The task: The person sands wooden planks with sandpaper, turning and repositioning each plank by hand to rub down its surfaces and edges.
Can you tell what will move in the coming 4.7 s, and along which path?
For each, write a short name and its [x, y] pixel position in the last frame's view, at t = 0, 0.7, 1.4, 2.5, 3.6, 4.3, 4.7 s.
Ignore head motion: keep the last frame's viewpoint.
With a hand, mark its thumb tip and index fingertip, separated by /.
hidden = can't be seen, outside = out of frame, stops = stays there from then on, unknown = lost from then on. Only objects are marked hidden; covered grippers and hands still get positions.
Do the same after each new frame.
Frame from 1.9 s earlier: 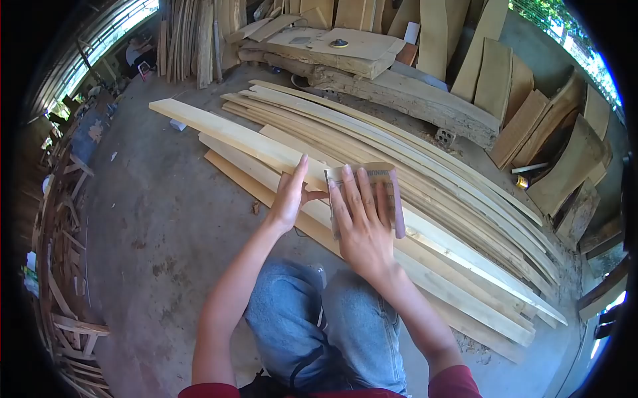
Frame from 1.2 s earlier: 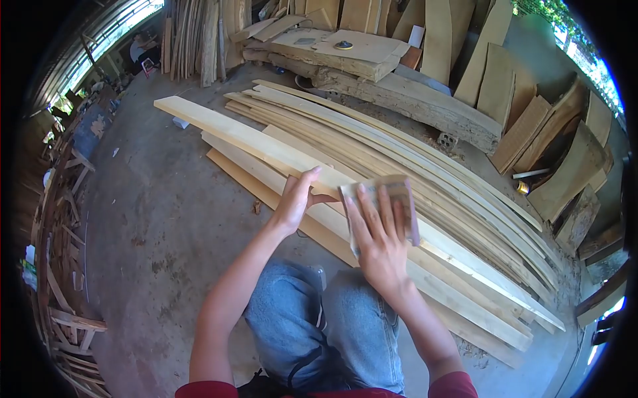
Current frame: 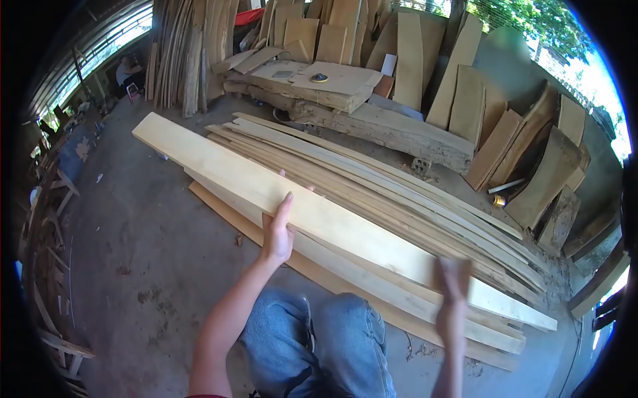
maroon sandpaper sheet: [453, 277] [356, 235] [502, 320] [446, 288] [492, 307] [502, 323] [392, 227]
long pale plank with square ends: [334, 225] [318, 219] [323, 219] [298, 218] [301, 219] stops
left hand: [286, 195]/[283, 174] [258, 193]/[280, 174] [270, 195]/[283, 170] [281, 209]/[279, 174] [288, 215]/[282, 180] [287, 215]/[279, 177] [283, 210]/[272, 165]
right hand: [448, 297]/[441, 264] [351, 268]/[331, 227] [520, 319]/[510, 305] [468, 296]/[458, 288] [484, 314]/[494, 293] [500, 324]/[503, 310] [384, 244]/[366, 212]

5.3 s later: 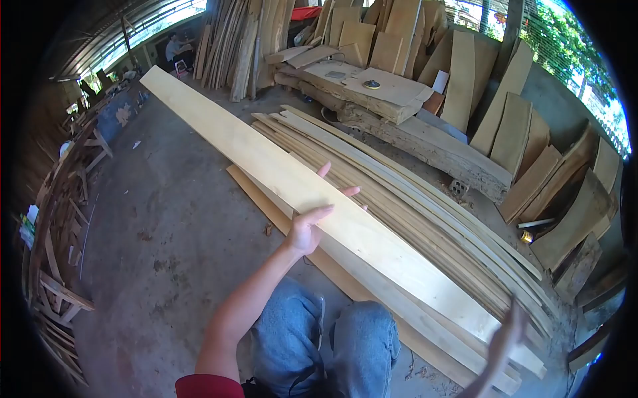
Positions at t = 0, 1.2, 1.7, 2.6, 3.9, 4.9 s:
maroon sandpaper sheet: [515, 320] [494, 334] [453, 342] [500, 358] [491, 314] [510, 385]
long pale plank with square ends: [347, 219] [382, 246] [395, 266] [424, 310] [421, 325] [409, 315]
left hand: [330, 206]/[327, 166] [261, 203]/[315, 160] [296, 196]/[305, 179] [266, 188]/[278, 164] [220, 154]/[232, 139] [246, 161]/[265, 142]
right hand: [511, 321]/[515, 295] [509, 338]/[504, 328] [474, 348]/[466, 339] [492, 356]/[504, 342] [476, 332]/[485, 304] [506, 382]/[512, 375]

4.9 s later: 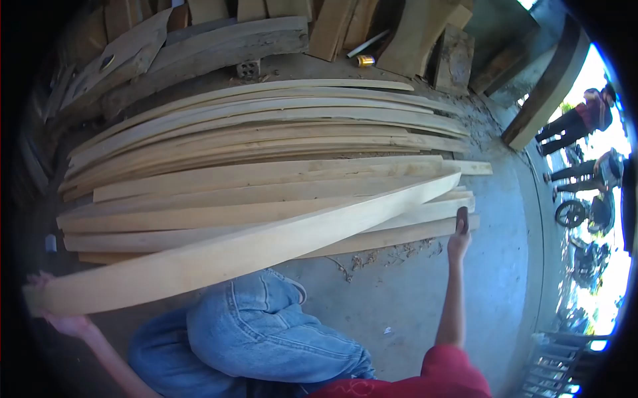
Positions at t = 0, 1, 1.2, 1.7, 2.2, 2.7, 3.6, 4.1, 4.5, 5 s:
maroon sandpaper sheet: [463, 220] [390, 247] [358, 221] [397, 255] [382, 232] [379, 245] [334, 230] [315, 221] stops
long pale plank with square ends: [274, 244] [218, 258] [202, 268] [209, 266] [225, 243] [256, 249] stops
long tan plank with a rounded end: hidden hidden hidden hidden hidden [239, 158] [239, 158] [239, 158] [239, 158] [250, 151]
right hand: [455, 220]/[456, 207] [415, 237]/[399, 234] [383, 220]/[371, 216] [409, 240]/[407, 242] [388, 213]/[392, 215] [388, 231]/[394, 234] [343, 233]/[345, 227] [326, 213]/[328, 214] [323, 209]/[323, 212] [322, 211]/[322, 210]

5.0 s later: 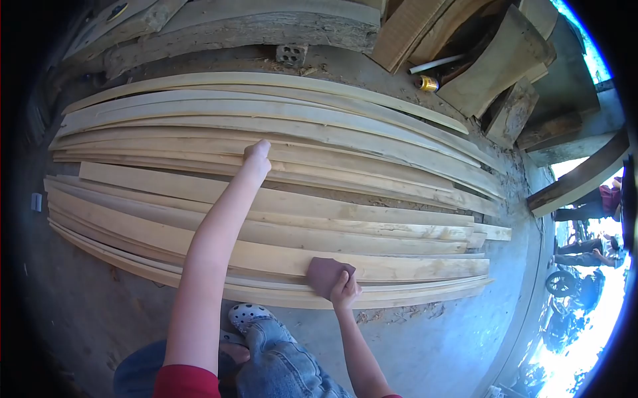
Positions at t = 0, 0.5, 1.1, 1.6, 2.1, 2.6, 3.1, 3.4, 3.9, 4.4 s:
maroon sandpaper sheet: [328, 277] [328, 277] [326, 275] [332, 280] [329, 322] [344, 365] [474, 369] [472, 335] [338, 344] outside
long tan plank with a rounded end: [271, 164] [271, 165] [289, 164] [256, 217] [240, 255] [265, 301] [216, 287] [222, 270] [331, 302] [376, 359]
left hand: [268, 141]/[258, 147] [257, 138]/[255, 149] [251, 150]/[250, 152] [219, 215]/[224, 216] [273, 280]/[277, 274] [104, 261]/[123, 236] [125, 243]/[141, 211] [133, 248]/[150, 215] [95, 298]/[124, 223] outside/[296, 353]
right hand: [345, 271]/[344, 268] [343, 270]/[344, 268] [341, 269]/[343, 267] [349, 271]/[345, 282] [367, 323]/[351, 297] [382, 360]/[388, 348] [505, 365]/[505, 333] [496, 341]/[496, 309] [376, 342]/[361, 332] outside/[372, 392]

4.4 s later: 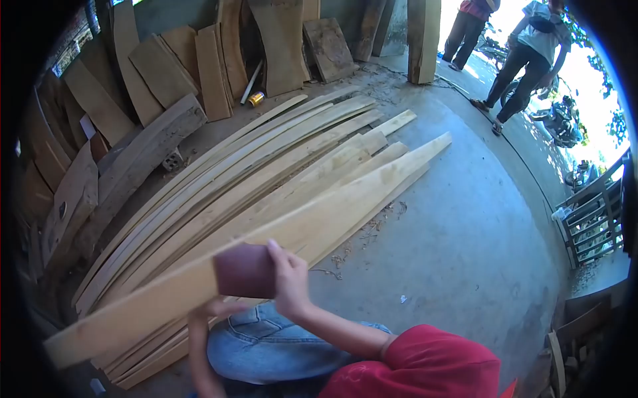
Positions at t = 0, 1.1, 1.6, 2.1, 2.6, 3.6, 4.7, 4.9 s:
maroon sandpaper sheet: [245, 271] [284, 231] [300, 222] [367, 173] [120, 292] [198, 276] [328, 199] [158, 277]
long tan plank with a rounded end: [274, 244] [180, 273] [167, 285] [213, 243] [229, 247] [259, 250] [247, 260] [233, 266]
left hand: [235, 306]/[232, 273] [164, 296]/[166, 272] [131, 316]/[123, 280] [90, 313]/[91, 284] [108, 315]/[106, 290] [118, 323]/[120, 300] [115, 330]/[114, 302] [120, 326]/[120, 301]
right hand: [276, 244]/[259, 251] [296, 210]/[277, 216] [316, 196]/[293, 199] [377, 156]/[364, 159] [137, 317]/[111, 298] [207, 293]/[189, 279] [308, 210]/[307, 196] [163, 301]/[148, 289]

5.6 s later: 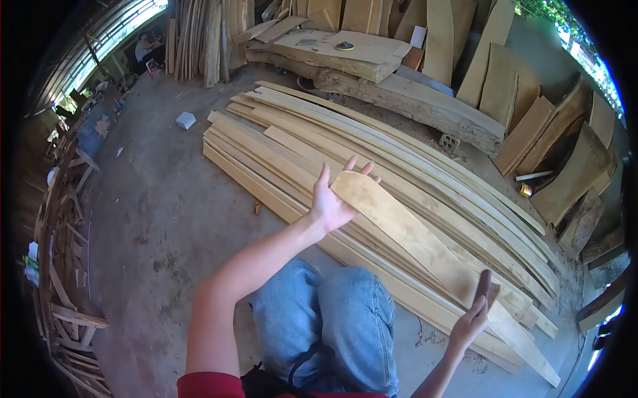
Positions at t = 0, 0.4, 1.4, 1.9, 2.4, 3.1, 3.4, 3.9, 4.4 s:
maroon sandpaper sheet: [485, 292] [457, 270] [372, 197] [490, 298] [356, 175] [501, 299] [369, 182] [499, 310] [341, 173]
right hand: [482, 297]/[480, 289] [431, 279]/[453, 248] [366, 219]/[358, 180] [478, 289]/[492, 271] [337, 181]/[340, 156] [495, 296]/[500, 281] [350, 193]/[351, 159] [486, 312]/[499, 291] [325, 187]/[323, 157]

